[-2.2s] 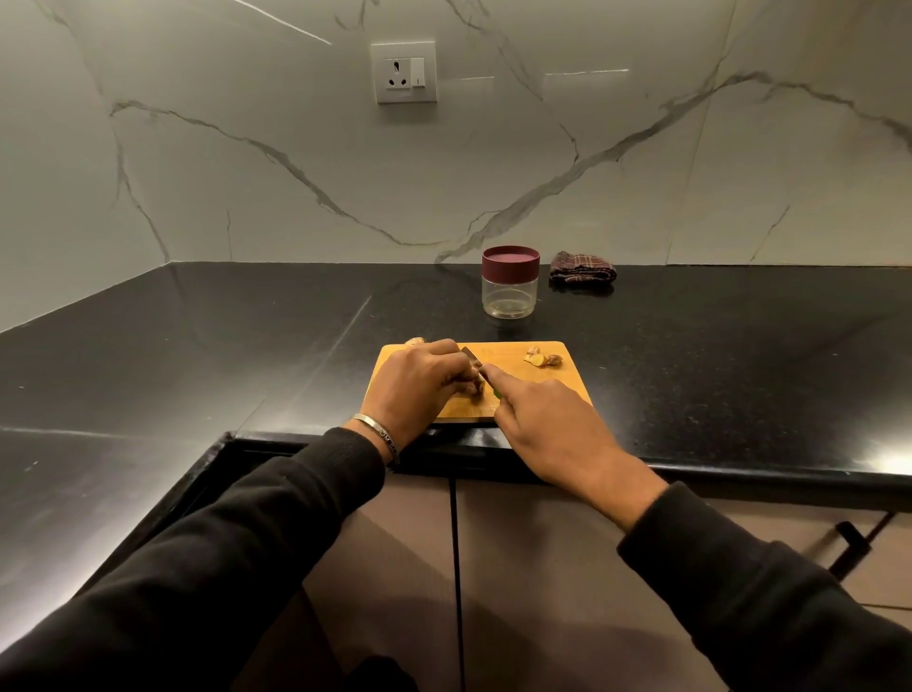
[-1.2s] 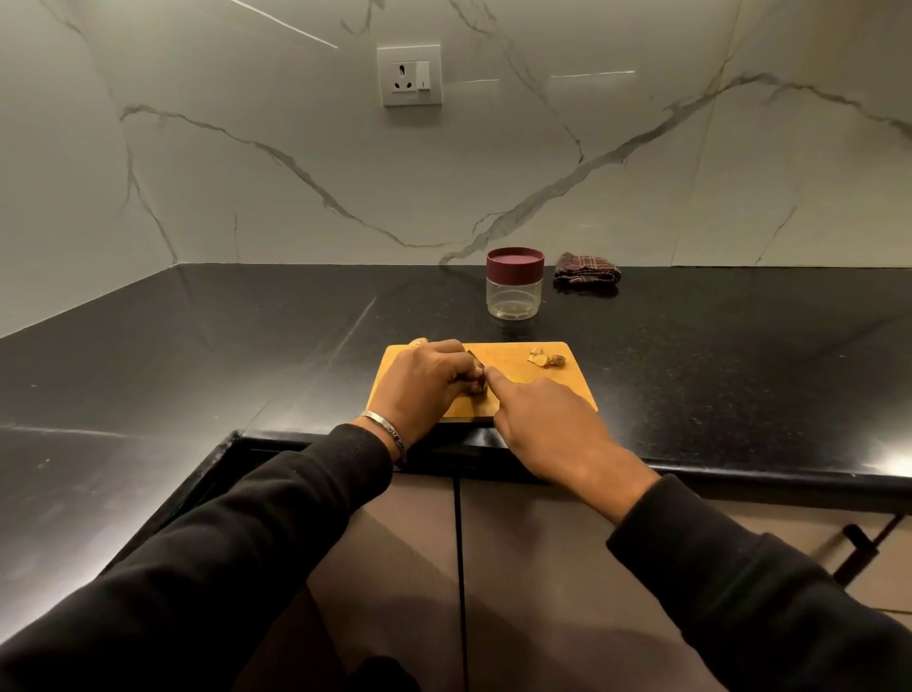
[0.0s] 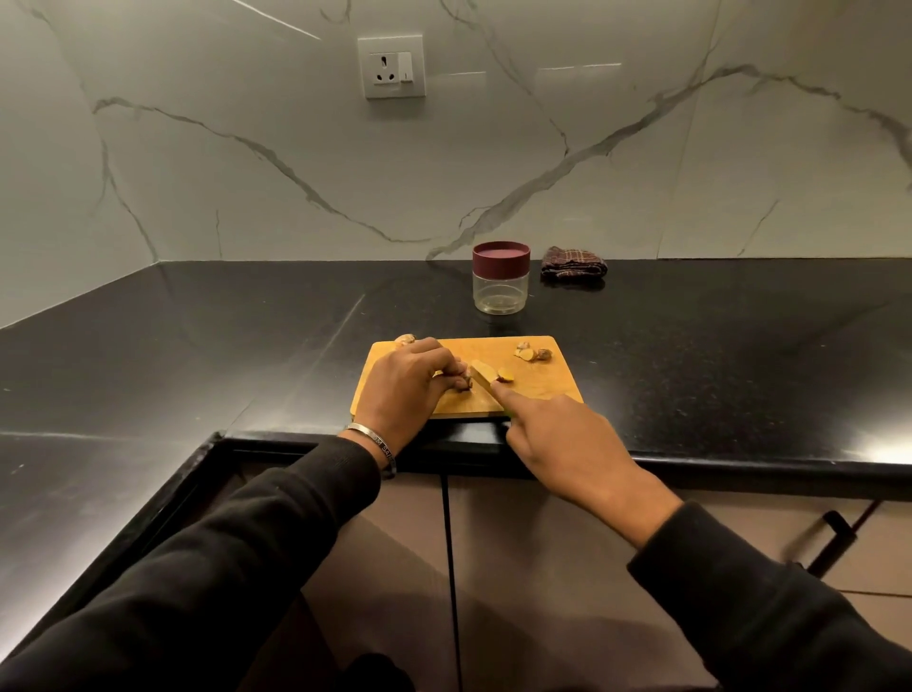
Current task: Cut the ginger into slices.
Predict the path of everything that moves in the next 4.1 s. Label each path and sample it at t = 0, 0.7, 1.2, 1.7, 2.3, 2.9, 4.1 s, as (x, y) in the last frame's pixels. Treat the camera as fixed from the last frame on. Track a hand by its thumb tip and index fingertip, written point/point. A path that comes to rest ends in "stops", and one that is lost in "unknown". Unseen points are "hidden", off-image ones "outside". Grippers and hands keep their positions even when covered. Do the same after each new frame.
green-handled knife: (489, 385) (493, 380) (475, 373) (470, 368) (458, 358) (475, 391) (478, 376)
right hand: (510, 407)/(490, 362) (510, 394)/(493, 347) (494, 390)/(476, 339) (488, 389)/(469, 342) (473, 384)/(458, 341) (496, 418)/(473, 364) (494, 390)/(478, 345)

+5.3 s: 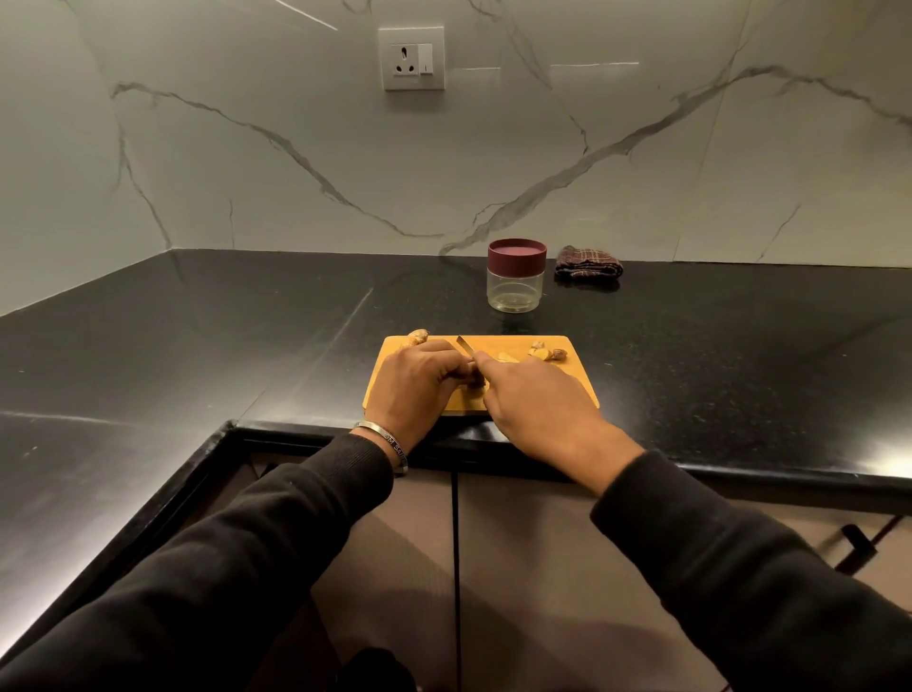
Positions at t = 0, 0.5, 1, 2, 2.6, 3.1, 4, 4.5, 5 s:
green-handled knife: (472, 352) (475, 361) (495, 388) (506, 369) (481, 366) (472, 354) (482, 372) (499, 397) (500, 372)
right hand: (488, 375)/(471, 336) (490, 395)/(477, 343) (515, 415)/(496, 366) (519, 382)/(503, 341) (498, 384)/(481, 335) (492, 378)/(473, 336) (499, 403)/(483, 351) (521, 413)/(496, 371) (517, 385)/(499, 339)

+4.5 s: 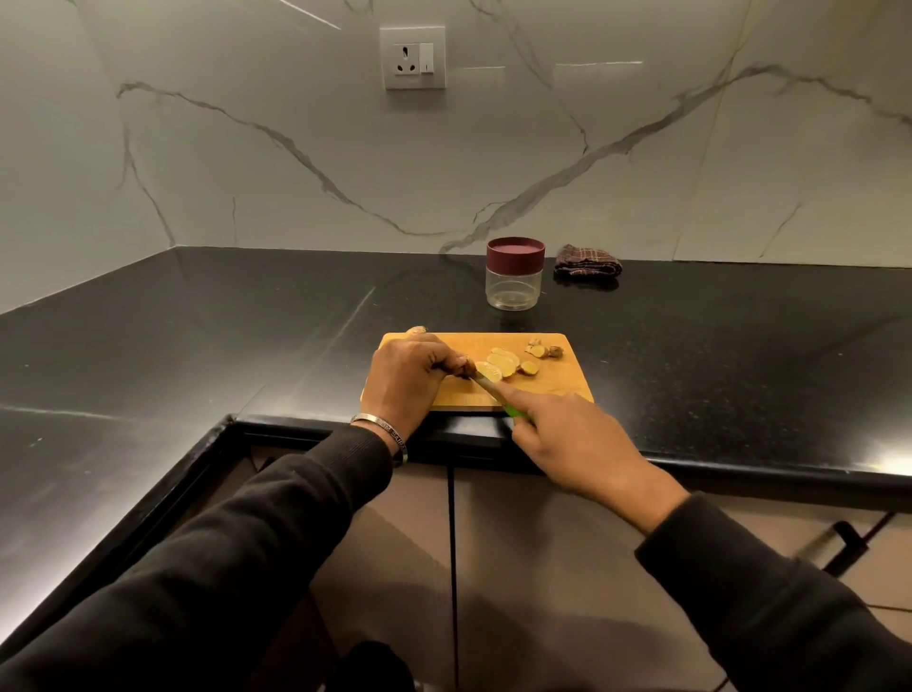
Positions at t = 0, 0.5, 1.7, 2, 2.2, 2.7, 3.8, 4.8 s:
green-handled knife: (494, 392) (495, 368) (478, 361) (477, 361) (476, 362) (469, 356) (487, 365) (464, 355)
right hand: (515, 408)/(492, 367) (511, 381)/(495, 335) (498, 378)/(479, 334) (499, 375)/(478, 337) (496, 382)/(477, 340) (485, 374)/(467, 338) (503, 379)/(487, 336) (481, 373)/(466, 332)

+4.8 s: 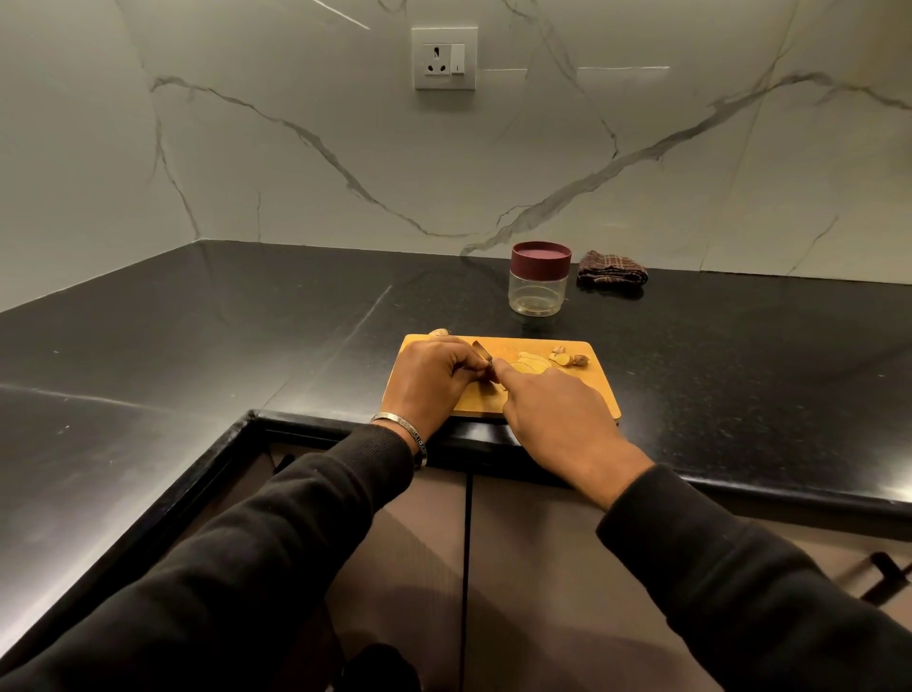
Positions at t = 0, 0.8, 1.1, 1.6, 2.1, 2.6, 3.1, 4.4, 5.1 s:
green-handled knife: (489, 361) (510, 387) (521, 384) (516, 400) (520, 395) (523, 390) (518, 383) (522, 378) (507, 385)
piece of ginger root: (484, 372) (487, 374) (485, 373) (484, 371) (481, 371) (479, 373) (478, 372) (472, 370) (461, 376)
left hand: (479, 369)/(484, 365) (484, 369)/(484, 365) (482, 368)/(486, 365) (485, 370)/(487, 363) (475, 363)/(485, 348) (473, 349)/(479, 345) (471, 343)/(471, 344) (476, 360)/(483, 350) (480, 380)/(473, 371)
right hand: (506, 380)/(491, 338) (529, 412)/(516, 360) (531, 408)/(528, 355) (532, 413)/(518, 365) (528, 407)/(519, 360) (530, 406)/(538, 385) (518, 404)/(535, 398) (519, 396)/(533, 384) (510, 407)/(508, 353)

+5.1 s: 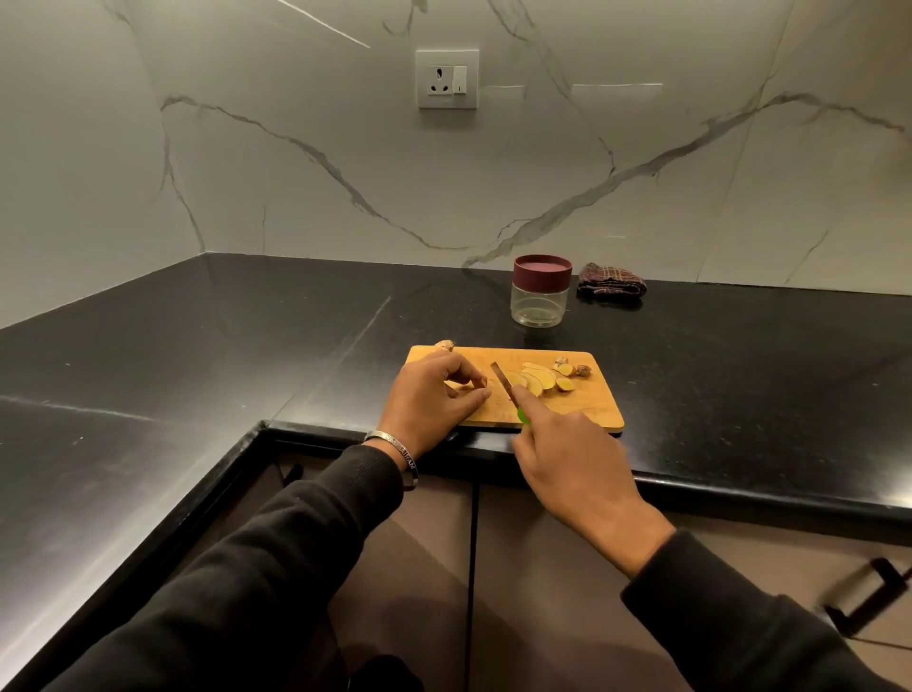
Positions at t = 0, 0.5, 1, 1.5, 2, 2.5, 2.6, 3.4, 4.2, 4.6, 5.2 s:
green-handled knife: (513, 395) (500, 384) (495, 385) (491, 380) (494, 385) (493, 389) (492, 389) (522, 415) (530, 402) (537, 399) (545, 396)
piece of ginger root: (467, 387) (471, 385) (476, 383) (476, 382) (481, 385) (479, 384) (477, 384) (470, 383) (479, 379) (489, 367) (506, 366)
left hand: (486, 390)/(480, 381) (486, 391)/(480, 378) (487, 390)/(482, 378) (485, 387)/(481, 375) (485, 390)/(486, 376) (485, 388)/(483, 376) (485, 388)/(483, 377) (486, 390)/(481, 376) (488, 388)/(486, 368) (489, 353)/(491, 347) (490, 368)/(496, 357)
right hand: (517, 416)/(514, 364) (512, 407)/(503, 357) (506, 408)/(498, 359) (501, 399)/(490, 358) (507, 410)/(493, 362) (502, 407)/(489, 364) (503, 410)/(490, 365) (533, 428)/(517, 379) (538, 419)/(528, 372) (542, 419)/(534, 371) (551, 416)/(546, 366)

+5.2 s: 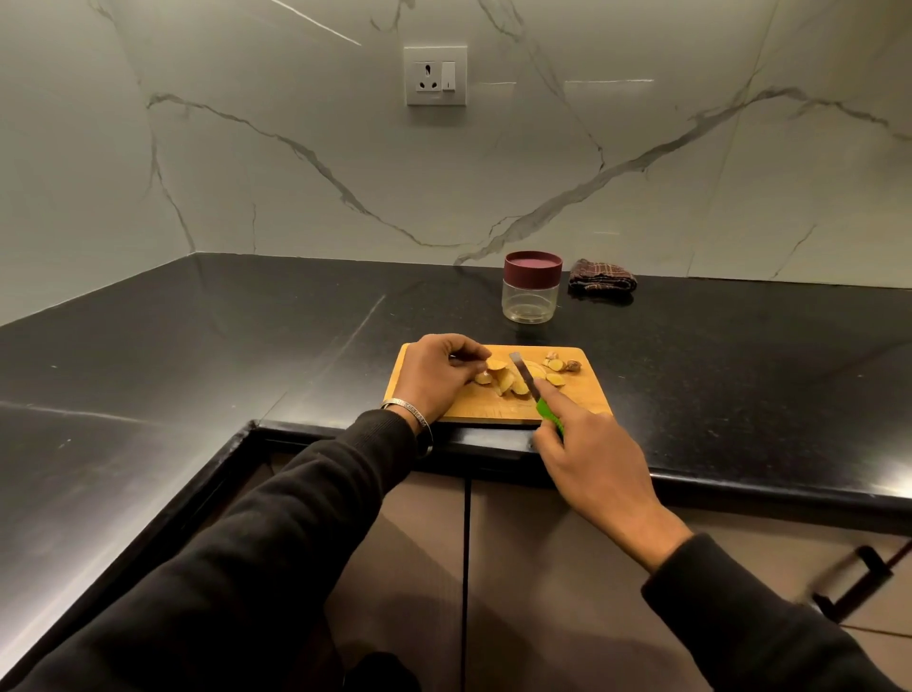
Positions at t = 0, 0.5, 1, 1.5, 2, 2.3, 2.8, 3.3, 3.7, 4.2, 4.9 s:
green-handled knife: (534, 391) (493, 393) (497, 392) (509, 390) (514, 388) (511, 387) (511, 387) (510, 387) (500, 391) (509, 392) (499, 388)
knobby whole ginger root: (434, 345) (434, 345) (434, 345) (434, 345) (434, 345) (429, 350) (447, 373) (448, 368) (435, 365) (445, 379) (456, 385)
left hand: (481, 364)/(486, 354) (450, 342)/(454, 340) (457, 344)/(459, 345) (451, 336)/(457, 347) (417, 314)/(420, 323) (439, 352)/(432, 339) (433, 369)/(452, 354) (453, 364)/(459, 346) (443, 369)/(446, 358) (445, 382)/(462, 368) (462, 383)/(463, 373)
right hand: (540, 411)/(535, 362) (508, 409)/(493, 364) (514, 405)/(497, 359) (524, 403)/(507, 361) (525, 402)/(512, 360) (526, 403)/(513, 360) (525, 404)/(512, 362) (525, 403)/(511, 363) (518, 408)/(502, 364) (527, 403)/(508, 362) (510, 404)/(498, 357)

